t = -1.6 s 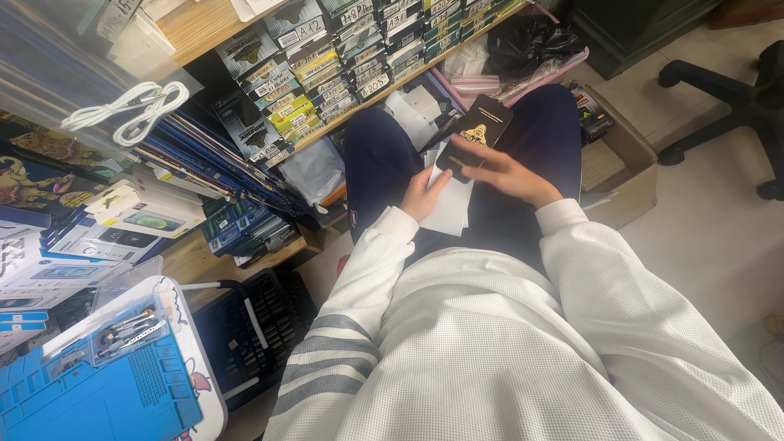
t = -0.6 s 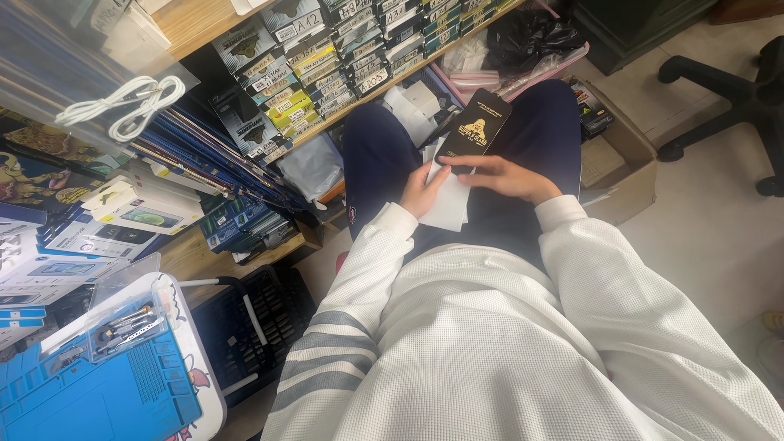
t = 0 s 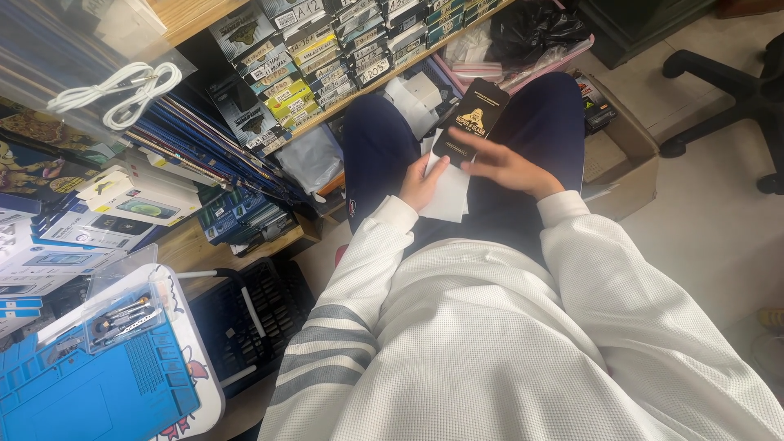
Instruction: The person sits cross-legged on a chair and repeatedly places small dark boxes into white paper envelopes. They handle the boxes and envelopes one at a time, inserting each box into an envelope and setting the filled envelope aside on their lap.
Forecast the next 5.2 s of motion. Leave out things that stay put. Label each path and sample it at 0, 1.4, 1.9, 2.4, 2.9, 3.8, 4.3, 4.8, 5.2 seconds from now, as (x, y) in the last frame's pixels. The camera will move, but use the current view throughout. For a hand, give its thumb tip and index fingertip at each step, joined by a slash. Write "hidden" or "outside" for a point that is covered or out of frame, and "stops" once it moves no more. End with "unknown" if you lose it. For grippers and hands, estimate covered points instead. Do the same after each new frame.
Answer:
right hand: (459, 167)/(448, 130) (466, 158)/(450, 152) (485, 128)/(506, 83) (454, 170)/(440, 152) (488, 121)/(505, 83) (485, 125)/(492, 90) (453, 175)/(441, 144) (486, 127)/(490, 92) (488, 128)/(481, 123)

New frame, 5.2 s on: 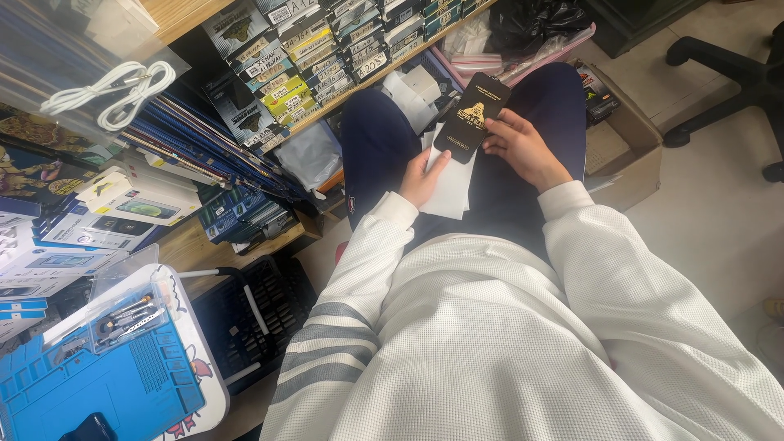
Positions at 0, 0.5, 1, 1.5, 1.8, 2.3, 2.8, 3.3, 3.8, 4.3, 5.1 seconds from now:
black screen protector with gold logo: (472, 118) (477, 117) (508, 86) (493, 100) (490, 104) (473, 123) (466, 127) hidden hidden hidden hidden
white paper sleeve: (450, 183) (450, 182) (453, 176) (454, 176) (453, 177) (453, 179) (451, 179) (450, 180) (467, 163) (661, 112) (607, 190)
left hand: (453, 151)/(452, 164) (439, 144)/(444, 143) (452, 152)/(455, 151) (451, 149)/(454, 148) (451, 149)/(454, 149) (453, 152)/(456, 153) (454, 151)/(454, 152) (456, 149)/(452, 150) (449, 146)/(455, 147) (440, 151)/(461, 160) (441, 157)/(463, 165)
right hand: (487, 121)/(480, 116) (491, 124)/(486, 123) (517, 100)/(515, 95) (501, 111)/(495, 105) (501, 113)/(495, 112) (491, 127)/(500, 90) (486, 129)/(484, 110) (473, 141)/(468, 135) (492, 132)/(494, 115) (688, 134)/(711, 117) (603, 200)/(610, 193)

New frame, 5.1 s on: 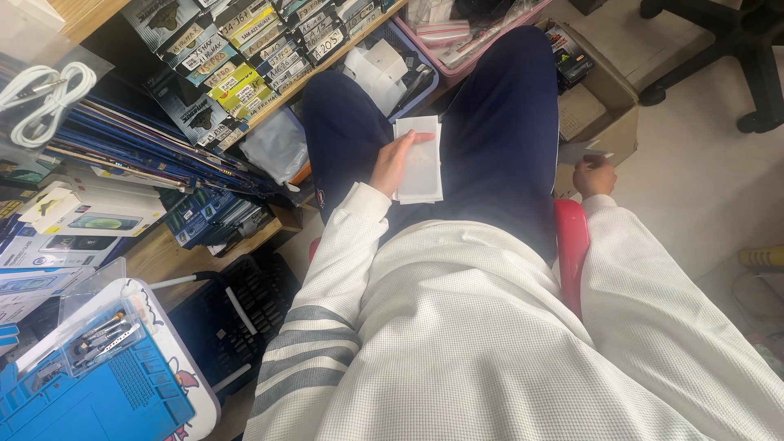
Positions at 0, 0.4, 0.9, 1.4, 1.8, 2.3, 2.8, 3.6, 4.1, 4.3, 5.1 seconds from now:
black screen protector with gold logo: hidden hidden hidden hidden hidden hidden (443, 98) (472, 72) (442, 100) stops
white paper sleeve: (419, 159) (420, 159) (419, 155) (426, 143) (429, 136) (428, 152) (429, 149) (424, 149) (423, 162) stops
left hand: (411, 134)/(435, 141) (413, 136)/(437, 142) (414, 147)/(431, 135) (421, 134)/(415, 113) (435, 135)/(426, 126) (434, 140)/(432, 150) (432, 136)/(433, 145) (421, 134)/(427, 133) (427, 132)/(426, 151) (423, 131)/(425, 150) (421, 134)/(427, 138)
right hand: (582, 164)/(589, 156) (573, 166)/(583, 153) (541, 49)/(531, 42) (443, 101)/(439, 96) (450, 89)/(443, 94) (435, 110)/(436, 111) (436, 98)/(438, 105) (485, 63)/(483, 66) (451, 91)/(466, 50) (446, 91)/(448, 49) (454, 84)/(453, 54)

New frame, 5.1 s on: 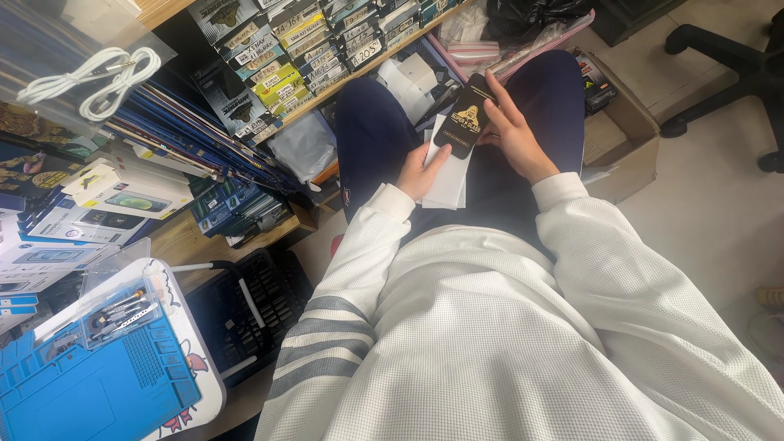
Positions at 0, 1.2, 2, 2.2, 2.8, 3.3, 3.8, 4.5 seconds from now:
black screen protector with gold logo: (466, 116) (463, 114) (465, 117) (460, 111) (464, 116) (452, 108) (450, 106) (465, 117)
left hand: (448, 148)/(452, 152) (445, 145)/(446, 160) (447, 148)/(451, 152) (446, 139)/(446, 157) (450, 143)/(449, 160) (440, 136)/(442, 153) (437, 136)/(441, 149) (445, 147)/(451, 152)
right hand: (486, 102)/(486, 73) (448, 157)/(435, 128) (476, 112)/(485, 72) (453, 136)/(444, 108) (478, 110)/(476, 79) (453, 140)/(441, 114) (454, 146)/(441, 145) (478, 113)/(487, 74)

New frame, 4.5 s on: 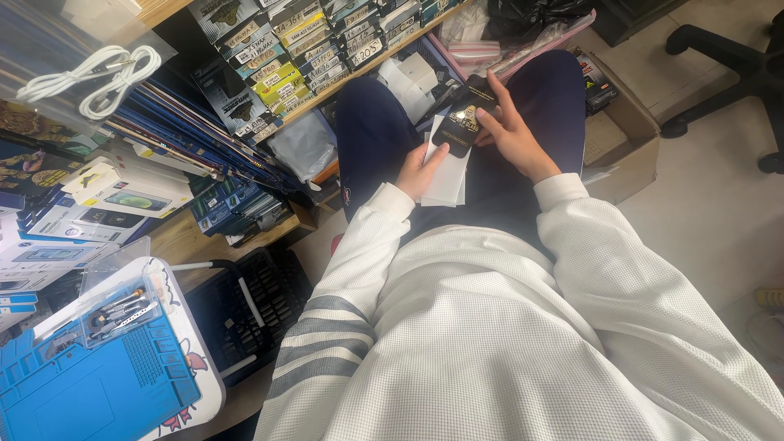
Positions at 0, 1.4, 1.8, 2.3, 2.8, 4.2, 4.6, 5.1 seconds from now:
black screen protector with gold logo: (466, 116) (472, 120) (475, 117) (502, 94) (494, 96) (462, 121) (459, 128) hidden
right hand: (479, 112)/(488, 73) (492, 101)/(504, 65) (481, 108)/(475, 105) (511, 89)/(510, 84) (499, 96)/(499, 92) (471, 137)/(470, 102) (467, 142)/(462, 117) (457, 149)/(451, 138)

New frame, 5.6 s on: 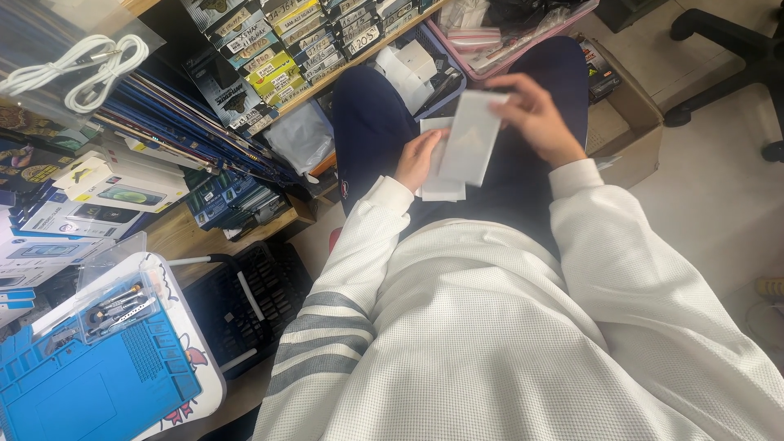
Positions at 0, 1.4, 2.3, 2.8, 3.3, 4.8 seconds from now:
white paper sleeve: (473, 137) (600, 168) hidden hidden hidden hidden
stack of white paper sleeves: (440, 163) (447, 167) (452, 161) (456, 153) (460, 153) (446, 152)
left hand: (437, 133)/(451, 133) (448, 153)/(458, 142) (456, 144)/(449, 119) (465, 144)/(464, 146) (467, 144)/(464, 148) (451, 135)/(451, 142)
right hand: (490, 107)/(489, 87) (584, 180)/(596, 172) (472, 121)/(473, 124) (481, 103)/(478, 108) (488, 97)/(486, 106) (496, 91)/(498, 100)

